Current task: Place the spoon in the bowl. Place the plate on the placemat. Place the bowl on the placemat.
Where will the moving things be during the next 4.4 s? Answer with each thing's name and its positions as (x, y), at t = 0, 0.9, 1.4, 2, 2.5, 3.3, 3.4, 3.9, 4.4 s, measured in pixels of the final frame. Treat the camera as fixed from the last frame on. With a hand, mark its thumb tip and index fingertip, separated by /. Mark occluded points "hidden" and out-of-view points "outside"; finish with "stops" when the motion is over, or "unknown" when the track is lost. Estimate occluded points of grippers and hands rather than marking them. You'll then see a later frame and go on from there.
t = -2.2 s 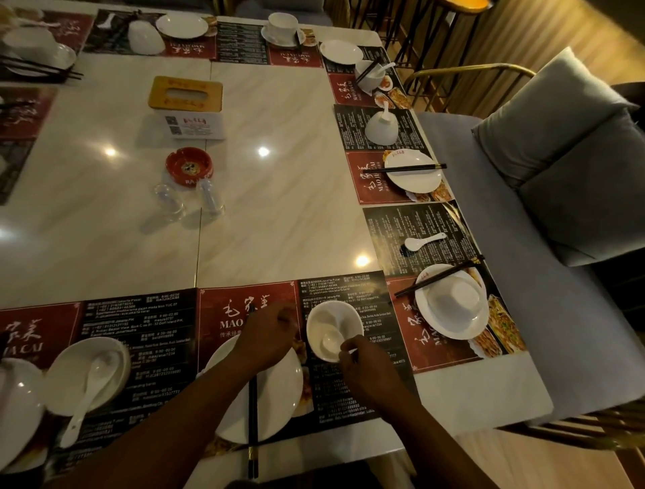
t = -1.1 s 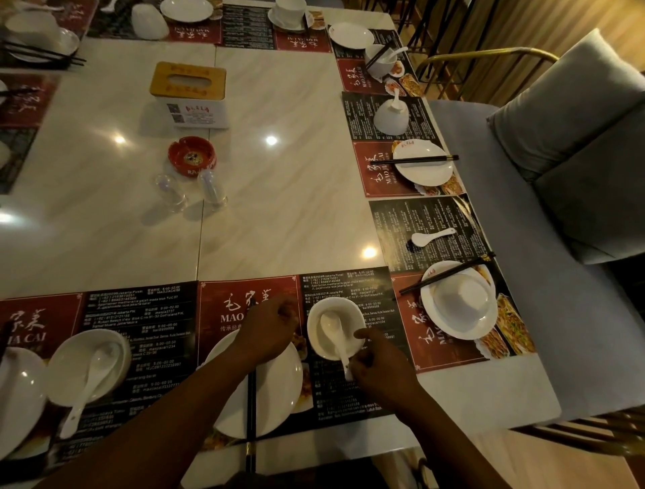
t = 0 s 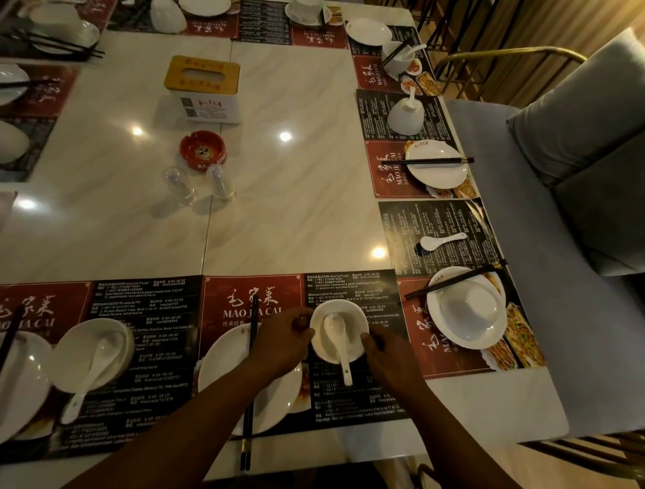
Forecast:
pair of black chopsticks: (455, 279) (455, 279) (479, 277) (468, 282) (480, 254) (563, 249) stops
small white bowl: (473, 308) (473, 308) (473, 308) (473, 308) (473, 308) (482, 316) (472, 321) (437, 252) (403, 221)
left hand: (311, 330)/(316, 309) (376, 278)/(375, 264) (464, 307)/(458, 291) (447, 325)/(442, 311) (457, 330)/(438, 318) (477, 331)/(452, 325) (473, 328)/(449, 323) (456, 317)/(435, 312) (457, 322)/(437, 325)
right hand: (363, 333)/(357, 332) (458, 282)/(452, 274) (520, 273)/(510, 270) (488, 277)/(486, 270) (483, 255)/(474, 251) (527, 331)/(461, 294) (511, 338)/(459, 306) (466, 269)/(427, 232) (427, 229)/(386, 210)

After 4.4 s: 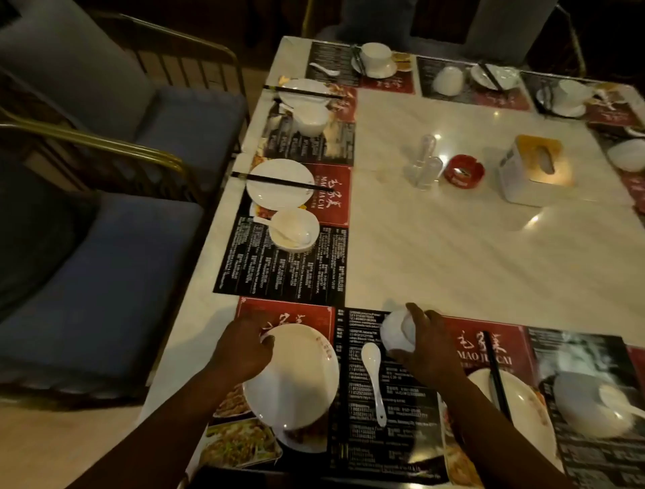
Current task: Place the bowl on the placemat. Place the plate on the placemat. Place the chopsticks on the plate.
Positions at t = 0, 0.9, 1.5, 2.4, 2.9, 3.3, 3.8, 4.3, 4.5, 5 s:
pair of black chopsticks: (341, 388) (341, 388) (341, 388) (341, 388) (341, 388) (341, 388) (329, 405) (333, 404) (326, 407) (262, 390)
white round plate: (291, 376) (289, 379) (278, 396) stops
left hand: (276, 337)/(278, 314) (272, 340)/(281, 324) (241, 379)/(244, 369) (241, 369)/(244, 362) (240, 365)/(242, 359) (265, 359)/(266, 344) (287, 367)/(290, 350) (279, 363)/(281, 348) (272, 362)/(273, 346) (250, 355)/(254, 341)
right hand: (389, 354)/(412, 306) (310, 404)/(328, 382) (317, 397)/(319, 368) (318, 399)/(322, 371) (329, 391)/(332, 373) (334, 410)/(340, 405) (336, 417)/(343, 403) (337, 420)/(347, 413) (334, 415)/(342, 424) (269, 412)/(285, 400)

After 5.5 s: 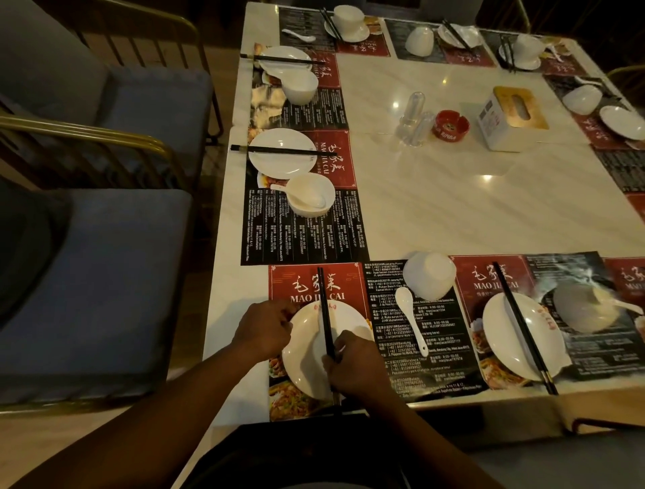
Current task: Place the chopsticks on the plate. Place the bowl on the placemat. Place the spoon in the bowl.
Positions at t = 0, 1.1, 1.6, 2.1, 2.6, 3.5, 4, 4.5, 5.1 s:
small white bowl: (429, 275) (429, 275) (429, 275) (429, 275) (429, 275) (410, 287) (405, 297) (410, 296) (411, 295)
white ceramic spoon: (410, 317) (410, 317) (410, 317) (409, 311) (437, 345) (437, 345) (437, 345) (435, 343) (448, 306)
left hand: (292, 322)/(295, 309) (293, 323)/(295, 311) (290, 314)/(292, 304) (327, 292)/(328, 287) (399, 288)/(397, 269) (389, 277)/(382, 266) (383, 294)/(385, 281) (374, 287)/(379, 289) (363, 288)/(374, 283)
right hand: (321, 357)/(332, 352) (325, 367)/(334, 361) (353, 344)/(360, 342) (410, 330)/(413, 318) (440, 323)/(441, 305) (423, 258)/(407, 277) (422, 286)/(413, 282) (439, 356)/(438, 342) (425, 315)/(428, 315)

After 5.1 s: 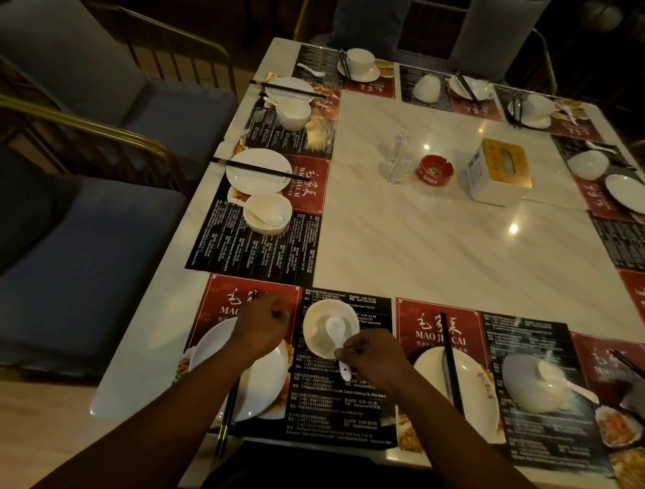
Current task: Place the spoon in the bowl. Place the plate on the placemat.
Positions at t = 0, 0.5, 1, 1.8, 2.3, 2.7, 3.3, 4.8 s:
small white bowl: (331, 328) (331, 328) (331, 328) (331, 328) (331, 328) (332, 348) (337, 354) (335, 355)
white ceramic spoon: (339, 343) (336, 345) (331, 341) (331, 341) (333, 362) stops
left hand: (286, 311)/(293, 308) (292, 317)/(301, 310) (303, 323)/(308, 306) (304, 327)/(312, 308) (303, 326)/(313, 309) (305, 347)/(313, 328) (309, 361)/(315, 335) (423, 367)/(420, 356)
right hand: (336, 351)/(342, 352) (330, 352)/(344, 352) (341, 344)/(355, 349) (335, 371)/(352, 349) (359, 331)/(365, 318) (361, 351)/(354, 336) (365, 358)/(361, 340) (478, 405)/(476, 403)

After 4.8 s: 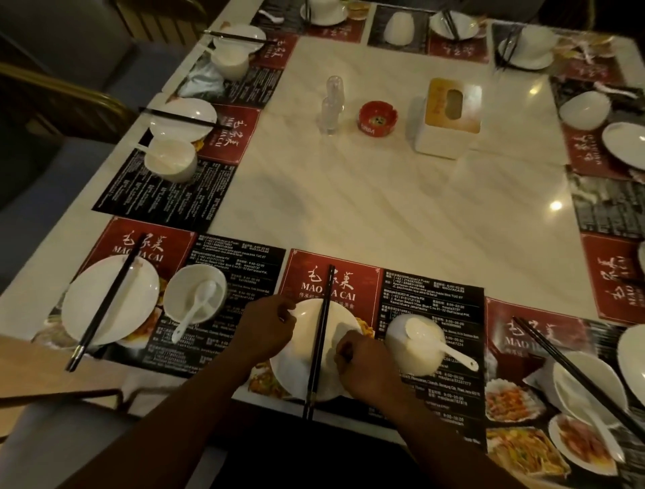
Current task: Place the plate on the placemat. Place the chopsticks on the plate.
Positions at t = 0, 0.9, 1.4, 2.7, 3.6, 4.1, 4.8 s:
pair of black chopsticks: (319, 341) (321, 340) (350, 355) (358, 347) (319, 343) (317, 345) (315, 348)
left hand: (292, 316)/(293, 306) (300, 314)/(310, 299) (290, 307)/(314, 295) (281, 330)/(301, 307) stops
right hand: (338, 358)/(336, 356) (310, 353)/(319, 346) (340, 368)/(342, 363) (351, 362)/(353, 357) (307, 357)/(317, 349) (304, 358)/(317, 358) (302, 364)/(313, 373)

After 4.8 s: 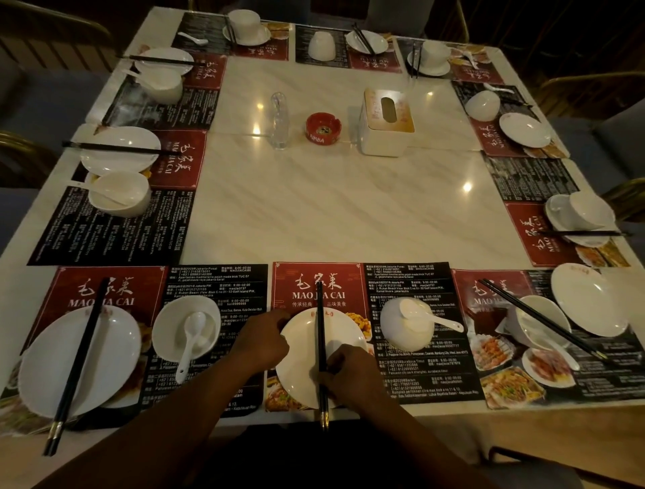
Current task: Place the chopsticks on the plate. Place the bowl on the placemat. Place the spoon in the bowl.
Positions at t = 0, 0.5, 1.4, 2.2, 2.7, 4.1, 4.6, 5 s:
pair of black chopsticks: (321, 351) (322, 352) (326, 338) stops
white ceramic spoon: (427, 315) (427, 315) (420, 314) (434, 289) (440, 282) (440, 282) (438, 283) (438, 288)
left hand: (284, 340)/(294, 319) (283, 339)/(295, 321) (344, 305)/(348, 290) (423, 351)/(414, 294) (429, 340)/(412, 290) (377, 324)/(376, 316) (378, 319)/(378, 311) (378, 316)/(381, 312)
right hand: (313, 370)/(328, 374) (313, 371)/(326, 366) (439, 329)/(433, 318) (443, 312)/(444, 307) (440, 331)/(430, 290) (419, 310)/(407, 301) (440, 300)/(434, 295) (441, 313)/(445, 312)

